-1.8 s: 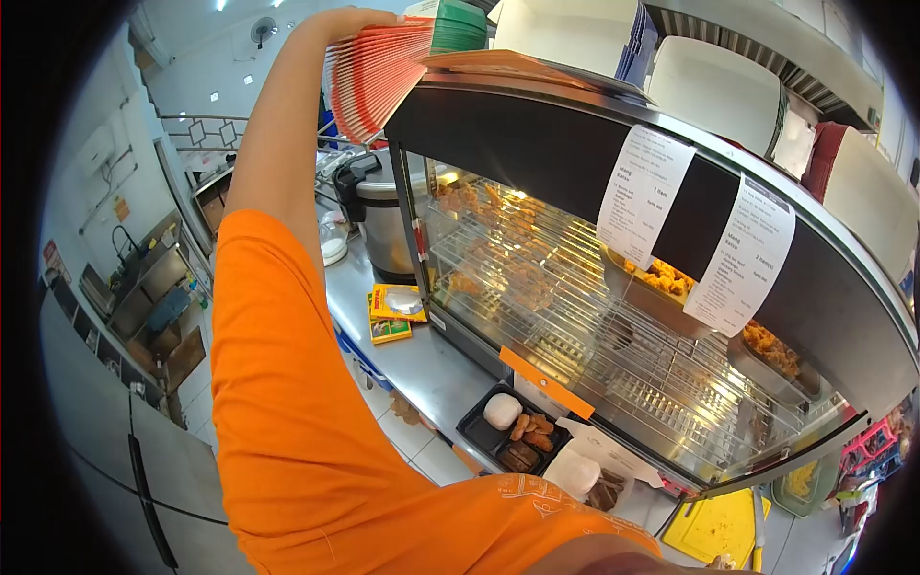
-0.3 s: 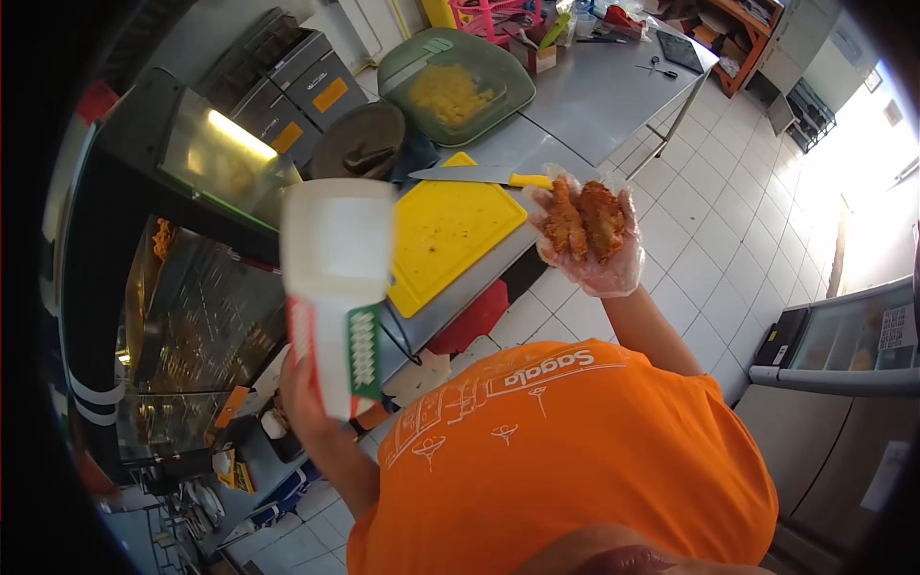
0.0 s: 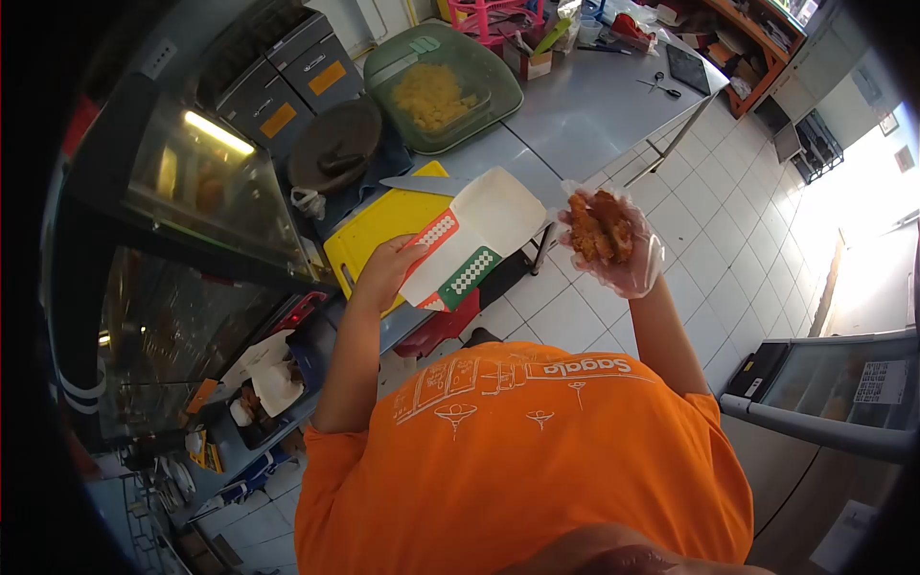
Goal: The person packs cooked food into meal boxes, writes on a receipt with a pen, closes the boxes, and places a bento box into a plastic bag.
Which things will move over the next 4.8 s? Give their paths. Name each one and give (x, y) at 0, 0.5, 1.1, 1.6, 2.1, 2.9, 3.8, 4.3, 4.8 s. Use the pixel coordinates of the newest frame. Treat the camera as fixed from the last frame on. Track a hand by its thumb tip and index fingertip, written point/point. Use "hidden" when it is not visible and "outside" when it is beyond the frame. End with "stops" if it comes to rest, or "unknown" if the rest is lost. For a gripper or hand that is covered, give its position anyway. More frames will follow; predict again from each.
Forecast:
small white clamshell box with red and green print: (471, 241) (554, 161) (560, 149) stops
sliced fried chicken fillet: (599, 227) (587, 115) (576, 137) stops
white-lidded meal box with rice and beef: (275, 377) (275, 377) (275, 377) (275, 377) (275, 377) (275, 377) (275, 377) (275, 377) (294, 364)
left hand: (425, 248)/(435, 244) (532, 145)/(536, 150) (534, 133)/(515, 133) (542, 148)/(478, 135) (433, 262)/(380, 262) (343, 299)/(302, 282) unknown
right hand: (623, 197)/(576, 196) (576, 126)/(583, 120) (584, 129)/(581, 125) (514, 121)/(498, 126) (461, 272)/(438, 261) (358, 243)/(355, 230) (329, 338)/(333, 321) (289, 372)/(290, 357) unknown

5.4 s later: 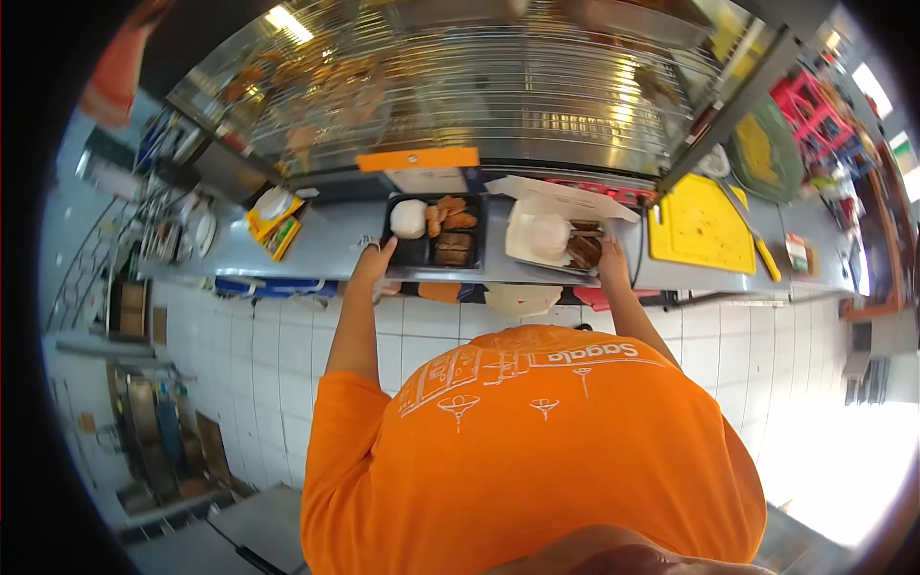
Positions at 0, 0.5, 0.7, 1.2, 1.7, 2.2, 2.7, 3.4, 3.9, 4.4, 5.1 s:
white paper receipt: hidden hidden hidden hidden hidden hidden hidden hidden (864, 251) (862, 244) (856, 220)
white paper receipt: (369, 246) (362, 261) (360, 292) (533, 330) (578, 332) (708, 313) (825, 272) (827, 248) (863, 251) (861, 248) (841, 240)
white-lidded meal box with rice and beef: (558, 230) (578, 233) (595, 237) (765, 342) (819, 318) (836, 257) (821, 207) stops
black bento box with orange and blue lid: (433, 224) (431, 230) (435, 248) (614, 304) (617, 251) (704, 224) (818, 237) (837, 245) stops
left hand: (387, 244)/(381, 247) (387, 264)/(379, 271) (391, 294)/(384, 297) (558, 333)/(543, 330) (591, 317)/(587, 317) (714, 293)/(698, 295) (830, 266)/(818, 267) (835, 250)/(825, 247) (867, 247)/(861, 241) (866, 242)/(860, 238) (846, 235)/(835, 228)
right hand: (606, 236)/(603, 232) (640, 253)/(629, 244) (665, 259)/(651, 254) (790, 368)/(779, 357) (828, 343)/(819, 335) (843, 276)/(838, 274) (848, 236)/(837, 229) (851, 255)/(849, 250) (866, 253)/(861, 244) (863, 247)/(859, 244) (859, 220)/(860, 210)

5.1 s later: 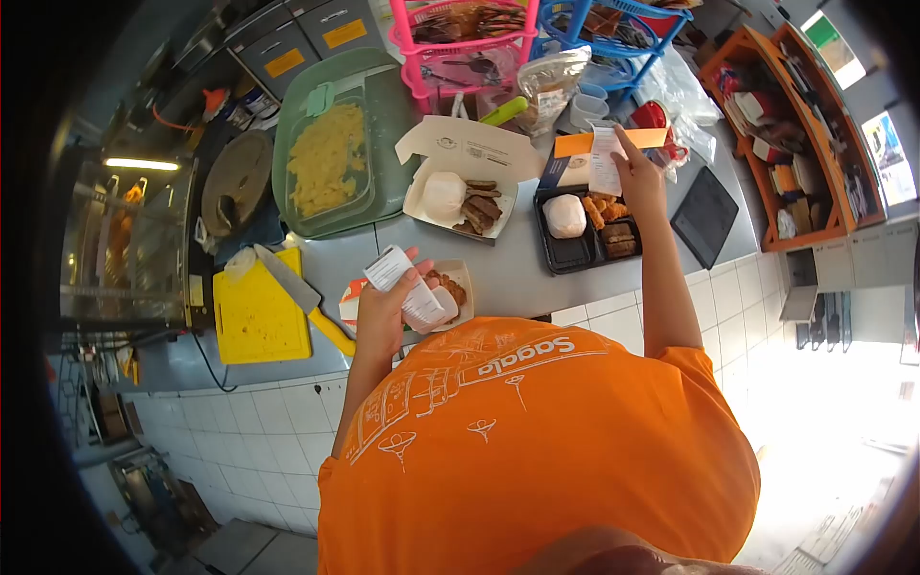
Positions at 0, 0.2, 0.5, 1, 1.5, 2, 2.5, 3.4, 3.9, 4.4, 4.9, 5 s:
white paper receipt: (404, 285) (398, 279) (407, 276) (486, 249) (560, 183) (570, 187) (570, 184) (564, 203) (561, 205) (563, 200) (556, 198) (556, 197)
green sauce packet: hidden hidden hidden hidden hidden hidden hidden hidden hidden hidden (694, 136) (681, 196)
left hand: (414, 269)/(411, 251) (405, 265)/(405, 247) (415, 260)/(413, 243) (507, 239)/(502, 229) (597, 191)/(584, 188) (605, 191)/(592, 199) (603, 185)/(592, 192) (597, 193)/(585, 194) stops
right hand: (617, 155)/(619, 129) (617, 150)/(616, 129) (616, 141)/(612, 128) (609, 136)/(605, 132) (608, 138)/(602, 132) (611, 133)/(604, 129) (618, 124)/(611, 119) (613, 77)/(606, 76) (596, 53)/(593, 45) (598, 57)/(594, 47) (694, 141)/(692, 133) (692, 187)/(689, 183)

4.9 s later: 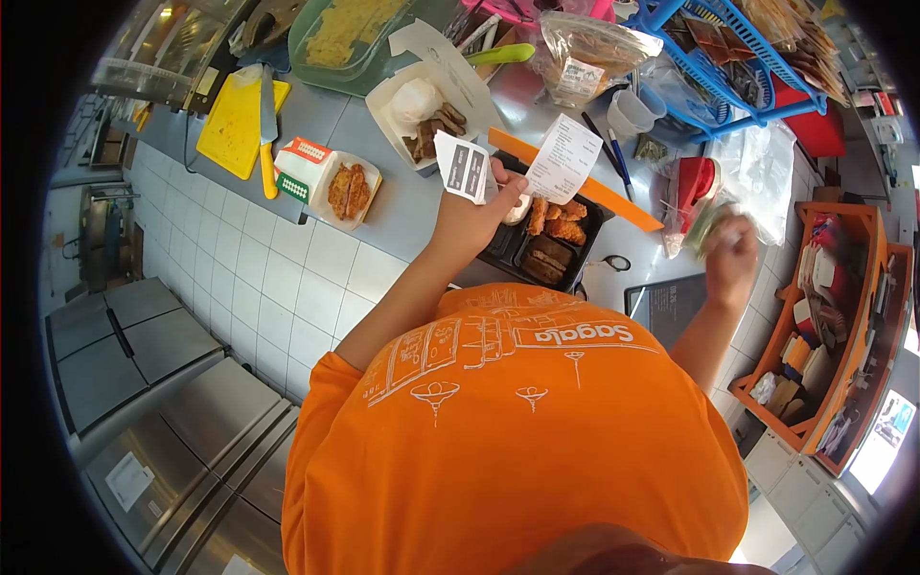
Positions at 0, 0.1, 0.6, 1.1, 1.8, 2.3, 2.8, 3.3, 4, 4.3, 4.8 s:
white paper receipt: (463, 167) (460, 164) (464, 160) (473, 168) (472, 171) (467, 172) (453, 172) (338, 271) (320, 296) (321, 291) (314, 290)
green sauce packet: (707, 226) (621, 274) (487, 237) stops
left hand: (517, 187)/(502, 178) (517, 185)/(501, 175) (518, 182)/(502, 173) (520, 186)/(505, 180) (520, 190)/(505, 187) (511, 190)/(499, 184) (496, 194)/(484, 185) (370, 259)/(360, 261) (346, 281)/(335, 286) (345, 277)/(337, 281) (352, 282)/(342, 283)
right hand: (704, 231)/(708, 221) (644, 275)/(641, 268) (551, 269)/(543, 241) (600, 235)/(595, 214) (604, 235)/(598, 216) (605, 231)/(599, 210) (612, 231)/(603, 213) (573, 27)/(570, 19) outside outside (781, 18)/(786, 17)

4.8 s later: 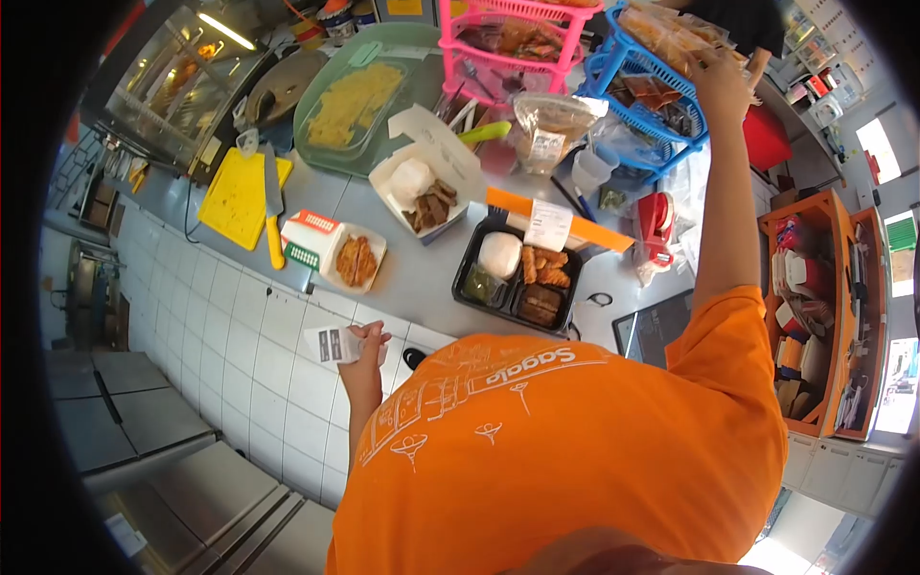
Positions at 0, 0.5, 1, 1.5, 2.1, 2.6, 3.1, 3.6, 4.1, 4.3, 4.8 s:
white paper receipt: (548, 226) (548, 226) (548, 226) (548, 226) (548, 226) (548, 226) (609, 276) (582, 349) (563, 350) (584, 353) (579, 332)
white paper receipt: (332, 345) (371, 321) (413, 270) (363, 208) (357, 231) stops
red and green sauce sachet: hidden hidden hidden (673, 107) (488, 273) (476, 280) (476, 287) (502, 287) stops
black-handled scissors: (592, 303) (592, 303) (592, 303) (592, 303) (592, 303) (592, 303) (592, 303) (592, 303) (609, 305) (634, 294) (670, 299)
left hand: (376, 329)/(365, 332) (405, 326)/(404, 322) (420, 269)/(402, 255) (371, 205)/(324, 202) (415, 281)/(389, 247) (392, 276)/(382, 243) (482, 294)/(495, 281) (591, 336)/(592, 341) (574, 351)/(571, 334) (591, 352)/(591, 338) (572, 346)/(579, 334)
right hand: (691, 55)/(695, 52) (679, 59)/(691, 48) (685, 50)/(687, 43) (686, 100)/(679, 93) (494, 277)/(502, 258) (487, 288)/(491, 273) (610, 277)/(622, 259) (596, 360)/(602, 336) (618, 311)/(614, 295) (638, 298)/(636, 291) (583, 305)/(584, 285)

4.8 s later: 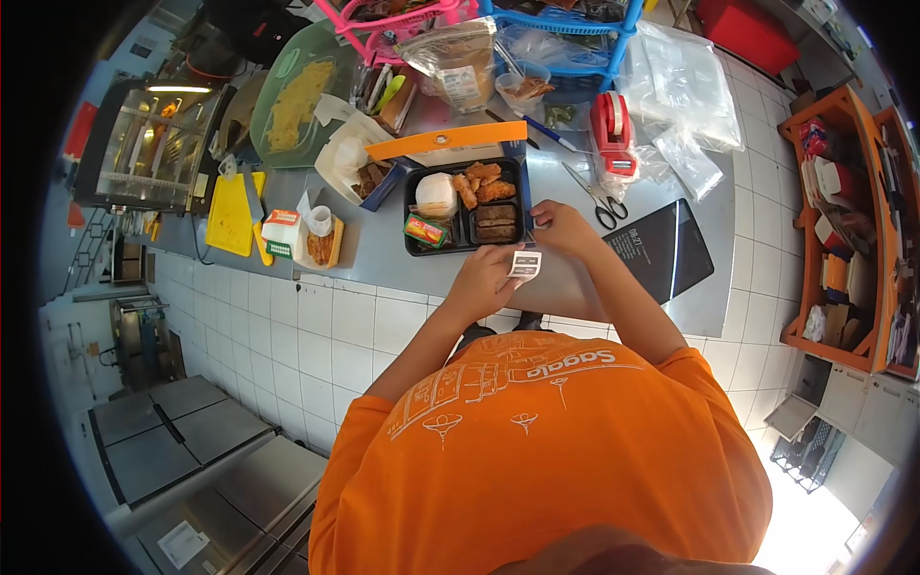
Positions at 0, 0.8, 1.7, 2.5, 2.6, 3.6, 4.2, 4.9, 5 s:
white paper receipt: (525, 266) (530, 263) (556, 259) (554, 256) (554, 256) (557, 261) (555, 225) (496, 255) (496, 255)
black bento box with orange and blue lid: (463, 200) (463, 200) (463, 200) (463, 200) (463, 200) (463, 200) (463, 200) (455, 210) (450, 220)
black pen: (510, 128) (510, 128) (591, 202) (582, 274) (581, 274) (567, 246) (554, 215) (512, 239) (512, 239)
left hand: (516, 282)/(523, 268) (515, 281)/(510, 277) (558, 263)/(545, 231) (560, 298)/(554, 247) (560, 298)/(554, 247) (563, 299)/(552, 241) (485, 266)/(486, 224) (401, 166)/(389, 151) (399, 172)/(390, 155)
right hand: (534, 235)/(536, 213) (531, 221)/(535, 216) (581, 225)/(591, 228) (561, 271)/(558, 267) (560, 271)/(558, 267) (577, 271)/(566, 254) (552, 255)/(553, 241) (494, 166)/(523, 153) (501, 185)/(527, 168)

